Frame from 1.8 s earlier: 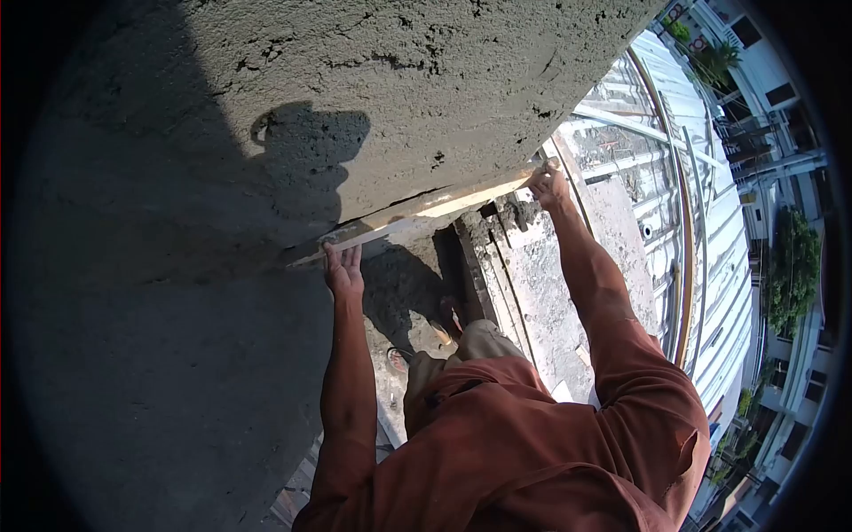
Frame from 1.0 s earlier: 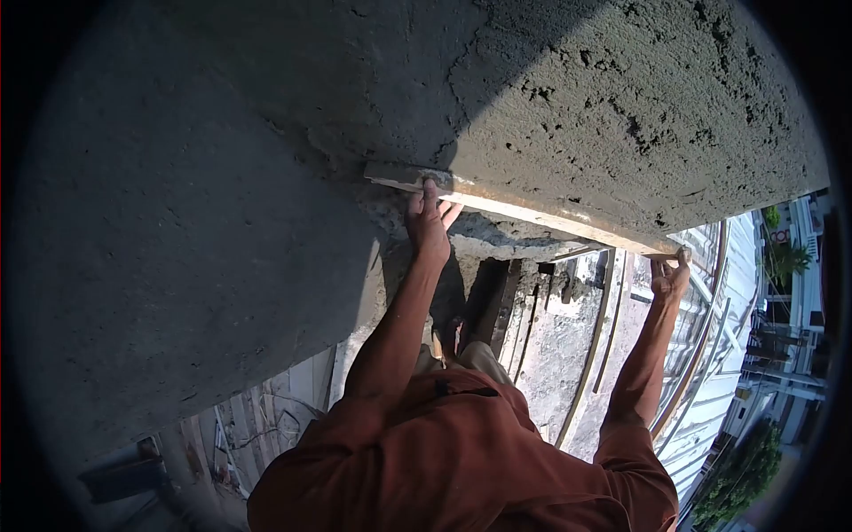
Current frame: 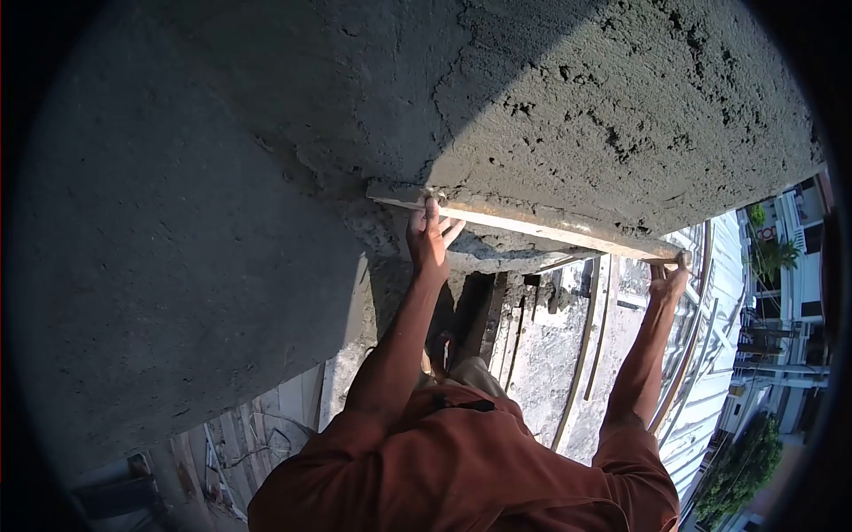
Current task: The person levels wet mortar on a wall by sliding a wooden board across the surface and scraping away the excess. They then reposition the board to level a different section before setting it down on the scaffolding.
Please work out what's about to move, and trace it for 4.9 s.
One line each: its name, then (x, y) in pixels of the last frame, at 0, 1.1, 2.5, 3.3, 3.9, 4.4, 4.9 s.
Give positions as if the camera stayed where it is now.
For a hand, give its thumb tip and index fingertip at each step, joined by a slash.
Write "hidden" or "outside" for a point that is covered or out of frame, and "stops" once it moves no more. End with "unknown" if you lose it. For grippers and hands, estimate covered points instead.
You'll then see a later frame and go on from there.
long wooden screed board: (532, 223) (523, 230) (542, 221) (558, 215) (565, 209) (573, 205) (560, 202)
left hand: (430, 203)/(435, 204) (444, 206)/(436, 201) (437, 202)/(436, 198) (474, 182)/(471, 184) (477, 171)/(474, 175) (450, 162)/(448, 167) (438, 170)/(445, 175)
right hand: (681, 255)/(675, 252) (660, 265)/(651, 264) (691, 253)/(685, 251) (704, 263)/(699, 258) (711, 258)/(707, 255) (716, 256)/(718, 268) (705, 256)/(707, 264)

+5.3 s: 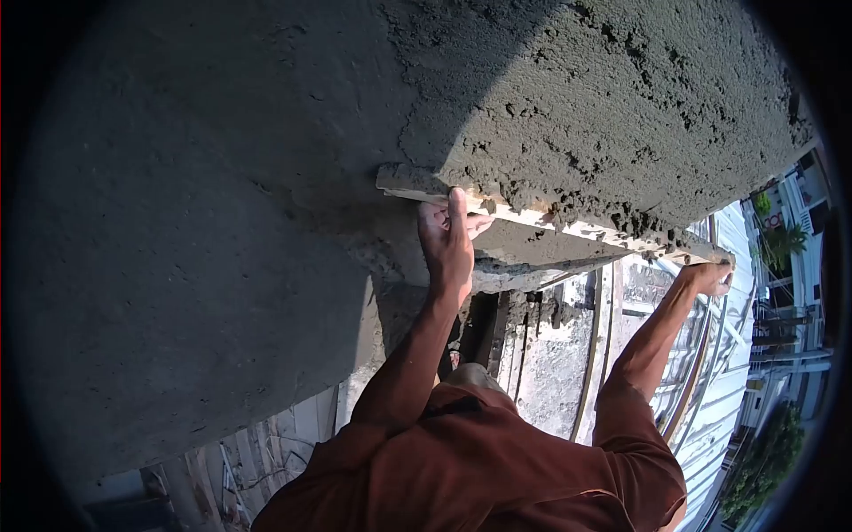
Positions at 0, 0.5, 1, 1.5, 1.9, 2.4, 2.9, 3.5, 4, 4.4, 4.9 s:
long wooden screed board: (566, 222) (594, 205) (588, 197) (580, 191) (555, 204) (636, 142) (590, 198) (560, 195) (594, 185) (582, 169) (549, 175)
left hand: (453, 192)/(459, 201) (499, 162)/(488, 166) (472, 159)/(469, 169) (464, 147)/(466, 152) (391, 173)/(409, 181) (515, 66)/(510, 90) (369, 150)/(401, 163) (375, 165)/(360, 180) (449, 166)/(461, 140) (405, 156)/(396, 123) (394, 161)/(377, 135)
right hand: (728, 260)/(730, 268) (748, 264)/(747, 274) (752, 250)/(752, 264) (746, 259)/(746, 271) (732, 238)/(737, 255) (788, 245)/(784, 252) (718, 242)/(737, 233) (669, 216)/(677, 206) (704, 228)/(719, 210) (704, 211)/(716, 193) (677, 211)/(687, 196)

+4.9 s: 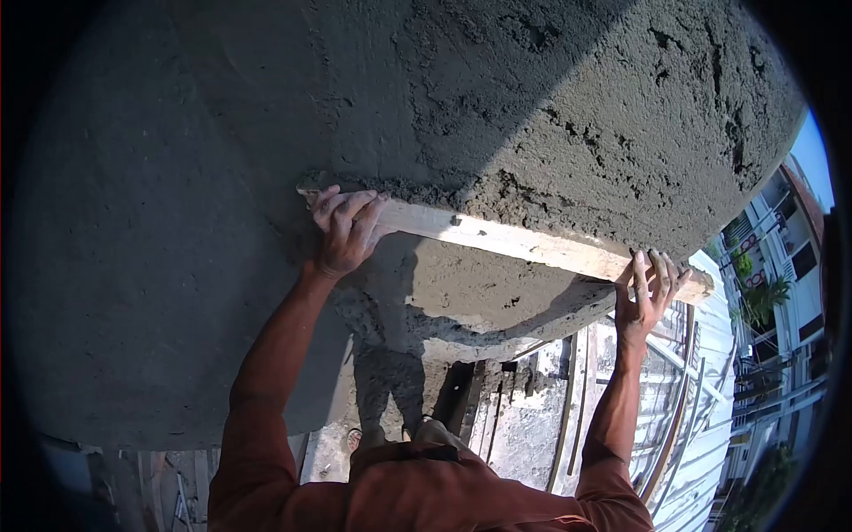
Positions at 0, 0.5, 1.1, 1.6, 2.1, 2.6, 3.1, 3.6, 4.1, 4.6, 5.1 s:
long wooden screed board: (519, 242) (524, 234) (546, 225) (553, 199) (582, 165) (590, 147) (607, 126) (673, 69) (722, 52) (691, 26) (622, 115)
left hand: (397, 223)/(388, 199) (396, 210)/(393, 191) (431, 204)/(426, 181) (424, 176)/(423, 145) (433, 140)/(437, 92) (431, 119)/(431, 67) (458, 92)/(472, 39) (537, 15)/outside outside outside (424, 60)/(431, 7)
right hand: (633, 271)/(638, 255) (647, 265)/(647, 250) (665, 268)/(676, 246) (675, 258)/(690, 233) (699, 247)/(720, 216) (705, 238)/(726, 209) (720, 235)/(744, 205) (760, 209)/(788, 185) (782, 178)/(809, 162) (770, 169)/(799, 147) (724, 214)/(748, 182)

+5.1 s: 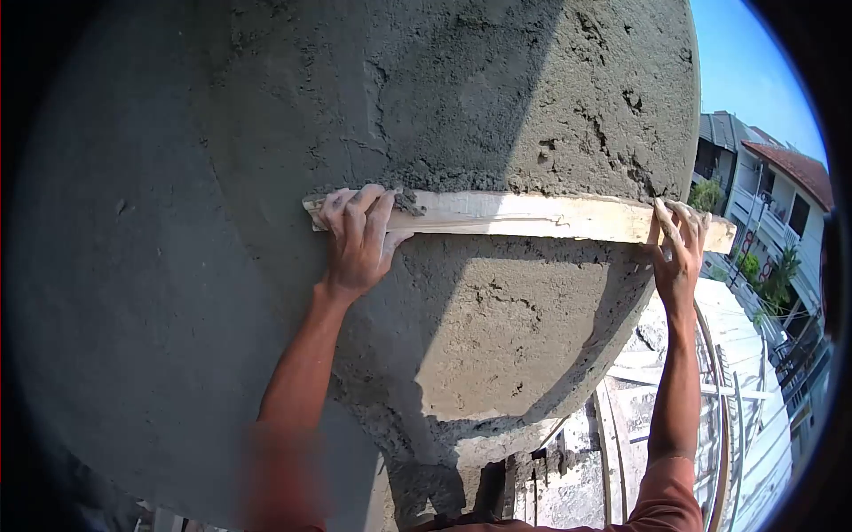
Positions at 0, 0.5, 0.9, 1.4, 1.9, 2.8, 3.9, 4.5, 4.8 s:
long wooden screed board: (532, 215) (550, 84) (554, 126) (560, 115) (595, 22) (564, 238) (560, 312) (576, 223) (603, 61)
left hand: (400, 219)/(396, 184) (419, 109)/(416, 63) (400, 140)/(396, 96) (412, 132)/(409, 88) (433, 11)/outside (417, 245)/(419, 212) (413, 314)/(411, 288) (412, 224)/(411, 189) (406, 60)/(409, 9)
right hand: (656, 241)/(657, 206) (689, 132)/(695, 97) (677, 167)/(682, 126) (681, 165)/(688, 125) (695, 96)/(706, 60) (656, 262)/(665, 229) (633, 325)/(643, 299) (658, 249)/(669, 219) (685, 121)/(696, 81)

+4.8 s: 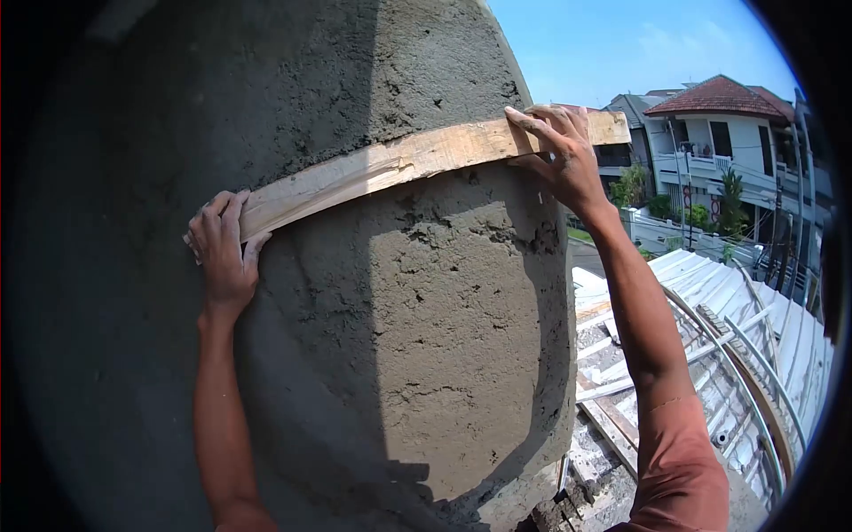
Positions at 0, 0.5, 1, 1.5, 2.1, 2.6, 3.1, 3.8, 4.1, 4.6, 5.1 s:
long wooden screed board: (406, 160) (367, 19) (398, 229) outside outside outside outside outside outside outside outside
left hand: (258, 234)/(243, 193) (226, 86)/(222, 54) (211, 295)/(141, 275) (249, 528)/(266, 502) outside outside outside outside outside outside outside
right hand: (522, 158)/(513, 114) (469, 17)/outside (562, 233)/(564, 165) outside outside outside outside outside outside outside outside

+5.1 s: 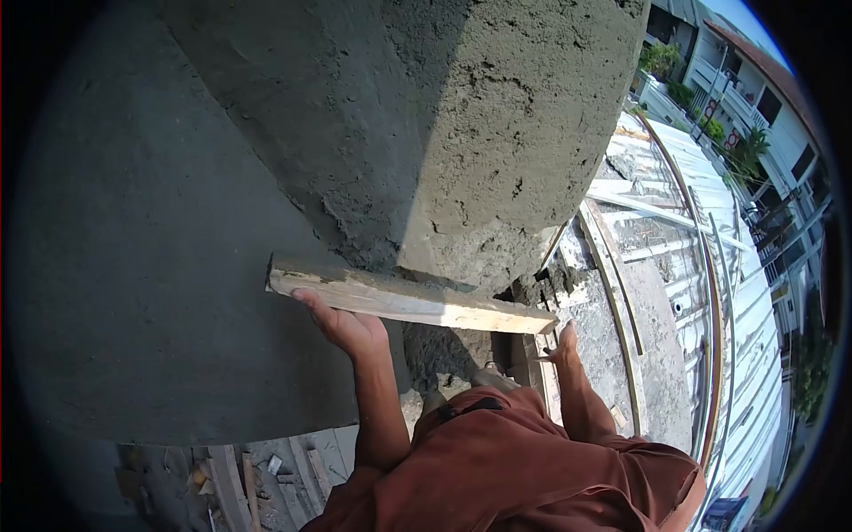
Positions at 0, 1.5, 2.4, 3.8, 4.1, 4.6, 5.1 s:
long wooden screed board: (423, 306) (475, 207) (478, 206) (486, 131) (485, 205) (491, 160) (485, 207)
left hand: (298, 296)/(304, 270) (392, 222)/(391, 226) (398, 214)/(395, 218) (433, 125)/(414, 129) (411, 216)/(408, 222) (403, 168)/(397, 177) (395, 230)/(396, 233)
right hand: (574, 319)/(562, 334) (606, 173)/(606, 169) (610, 168)/(603, 171) (636, 168)/(633, 165) (618, 162)/(613, 167) (634, 146)/(632, 146) (604, 154)/(610, 162)

